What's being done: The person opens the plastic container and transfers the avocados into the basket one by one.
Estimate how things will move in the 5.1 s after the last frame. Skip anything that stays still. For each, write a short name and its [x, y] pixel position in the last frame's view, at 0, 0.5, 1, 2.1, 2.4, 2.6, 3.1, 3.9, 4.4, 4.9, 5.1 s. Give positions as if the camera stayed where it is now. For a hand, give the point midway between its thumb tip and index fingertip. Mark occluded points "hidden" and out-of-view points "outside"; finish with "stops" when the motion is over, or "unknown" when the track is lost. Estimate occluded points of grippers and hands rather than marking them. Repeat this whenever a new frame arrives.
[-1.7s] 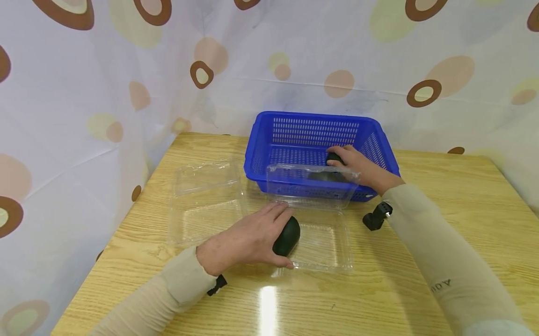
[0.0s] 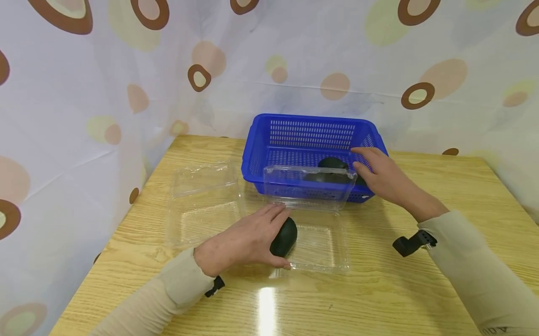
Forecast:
dark green avocado: [284, 238] [284, 238] [284, 238] [284, 238] [284, 238] [284, 238] [286, 239] [290, 245] [298, 241] [309, 234] [316, 232]

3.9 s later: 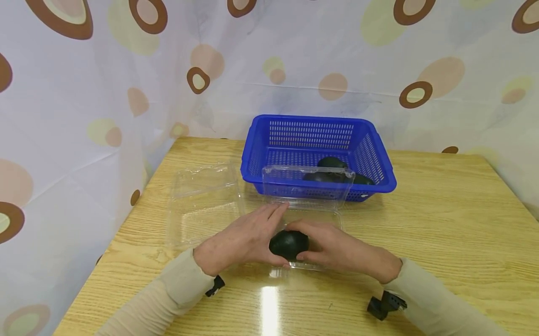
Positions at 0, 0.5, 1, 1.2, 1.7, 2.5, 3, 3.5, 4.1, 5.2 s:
dark green avocado: [290, 245] [298, 241] [308, 234] [316, 231] [331, 227] [364, 225] [379, 209] [379, 186] [373, 167] hidden
right hand: [295, 240] [300, 239] [310, 230] [315, 226] [328, 219] [358, 212] [373, 196] [372, 176] [368, 156] unknown

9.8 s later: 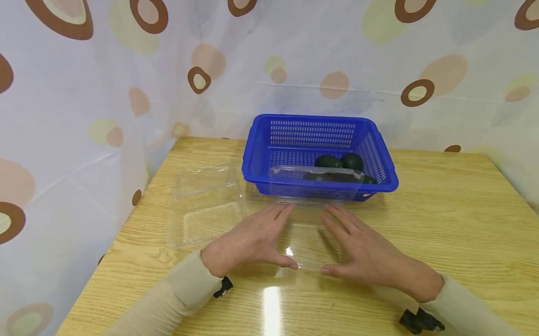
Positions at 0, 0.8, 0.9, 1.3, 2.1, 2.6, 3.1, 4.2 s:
clear plastic clamshell container: [314, 220] [345, 223] [348, 223] [364, 225] [400, 229] [425, 232] [443, 230] [427, 226]
right hand: [326, 238] [351, 240] [353, 241] [362, 240] [394, 242] [416, 245] [438, 249] unknown

